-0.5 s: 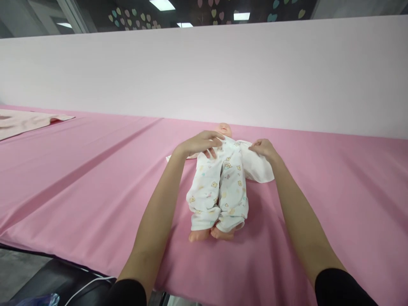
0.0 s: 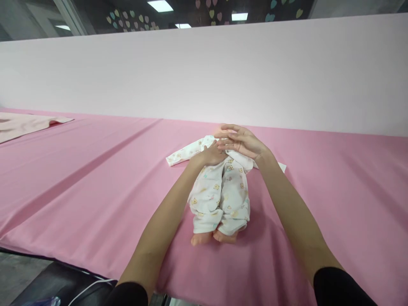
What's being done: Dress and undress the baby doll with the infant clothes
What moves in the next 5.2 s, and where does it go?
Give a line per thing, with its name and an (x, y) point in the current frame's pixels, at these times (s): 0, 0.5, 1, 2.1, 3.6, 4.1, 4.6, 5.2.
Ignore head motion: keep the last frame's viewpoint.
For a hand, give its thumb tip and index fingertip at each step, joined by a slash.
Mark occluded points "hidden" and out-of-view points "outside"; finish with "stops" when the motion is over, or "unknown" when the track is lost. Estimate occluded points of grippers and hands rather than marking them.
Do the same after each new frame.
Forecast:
left hand: (229, 155)/(230, 150) (217, 139)/(216, 141) (222, 136)/(223, 135) (220, 138)/(219, 135) (219, 143)/(221, 141) stops
right hand: (227, 133)/(222, 128) (221, 137)/(225, 143) (233, 136)/(228, 139) (223, 139)/(222, 140) (229, 142)/(227, 145) (221, 146)/(224, 144) stops

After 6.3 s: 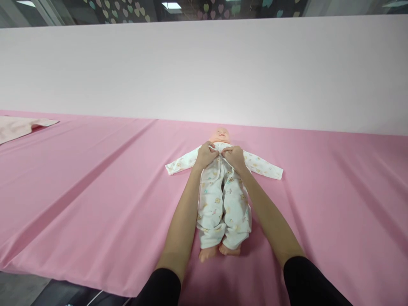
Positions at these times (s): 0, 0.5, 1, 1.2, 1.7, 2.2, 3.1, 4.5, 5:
left hand: (217, 154)/(215, 148) (217, 157)/(221, 153) (220, 161)/(220, 163) (222, 160)/(223, 163) (220, 163)/(222, 166) (217, 164)/(220, 158) (217, 166)/(221, 168) (216, 168)/(219, 161) (220, 165)/(220, 161)
right hand: (223, 153)/(221, 155) (221, 152)/(221, 154) (227, 163)/(227, 162) (223, 161)/(222, 160) (225, 164)/(221, 162) (221, 165)/(221, 164) (223, 168)/(220, 164) (224, 166)/(223, 165) (225, 166)/(222, 167)

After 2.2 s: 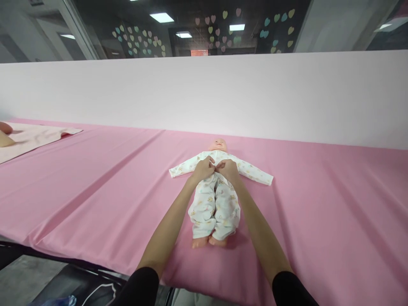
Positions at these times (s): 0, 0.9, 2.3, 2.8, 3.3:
left hand: (212, 168)/(215, 164) (212, 170)/(216, 172) (211, 172)/(215, 167) stops

